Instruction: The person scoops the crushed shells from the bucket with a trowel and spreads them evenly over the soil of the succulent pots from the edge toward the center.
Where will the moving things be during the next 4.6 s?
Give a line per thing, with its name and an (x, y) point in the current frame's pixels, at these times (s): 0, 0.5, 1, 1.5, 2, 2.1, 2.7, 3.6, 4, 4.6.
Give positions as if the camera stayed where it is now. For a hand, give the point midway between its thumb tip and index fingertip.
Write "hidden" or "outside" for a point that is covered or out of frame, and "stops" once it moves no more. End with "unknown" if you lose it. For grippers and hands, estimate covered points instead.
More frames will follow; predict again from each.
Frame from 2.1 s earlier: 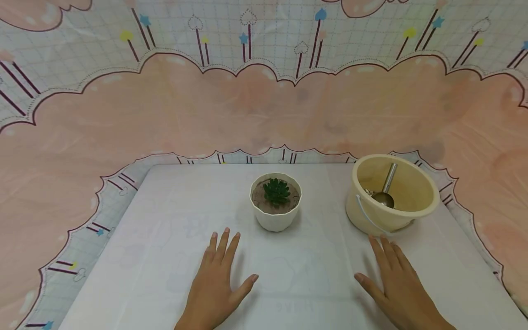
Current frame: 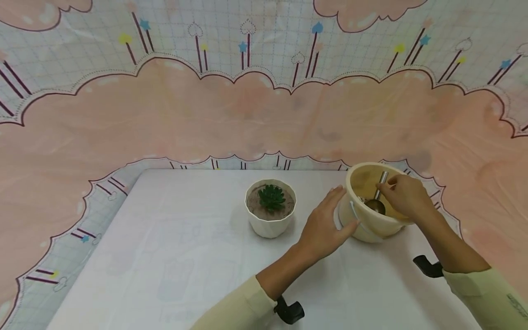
metal scoop trowel: (378, 197) (377, 197) (378, 197) (376, 198) (381, 199) (382, 192) (387, 184) (385, 193) (383, 194) (374, 192)
left hand: (346, 204) (346, 195) (355, 191) stops
right hand: (377, 184) (374, 190) (370, 186) (369, 178) (379, 175) (387, 168) (394, 164) (394, 178) (390, 176) (386, 177)

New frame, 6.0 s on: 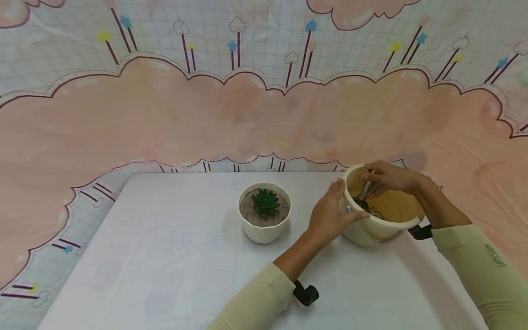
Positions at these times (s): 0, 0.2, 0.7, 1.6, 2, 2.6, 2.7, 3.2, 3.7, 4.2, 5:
metal scoop trowel: (362, 199) (362, 199) (363, 200) (366, 200) (367, 201) (372, 198) (373, 196) (375, 190) (376, 186) (377, 182) (388, 178)
right hand: (357, 179) (355, 180) (360, 177) (363, 180) (365, 181) (374, 177) (377, 176) (386, 171) (390, 168) (395, 167) (409, 168)

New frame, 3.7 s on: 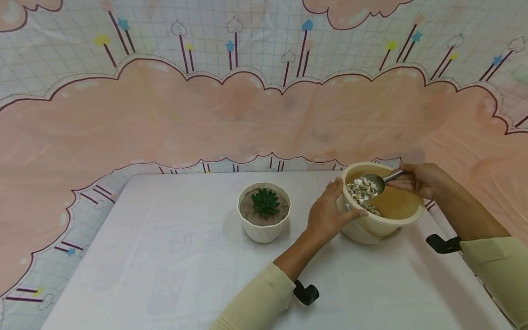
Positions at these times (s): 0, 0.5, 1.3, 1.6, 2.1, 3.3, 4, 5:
metal scoop trowel: (374, 185) (375, 181) (386, 177) (386, 179) (389, 176) (357, 144) (318, 149) (309, 166)
cream plastic bucket: (380, 203) (380, 203) (381, 203) (382, 204) hidden (379, 203) (364, 206) (364, 206)
right hand: (388, 167) (393, 166) (407, 167) (405, 170) (405, 170) (373, 135) (333, 138) (323, 149)

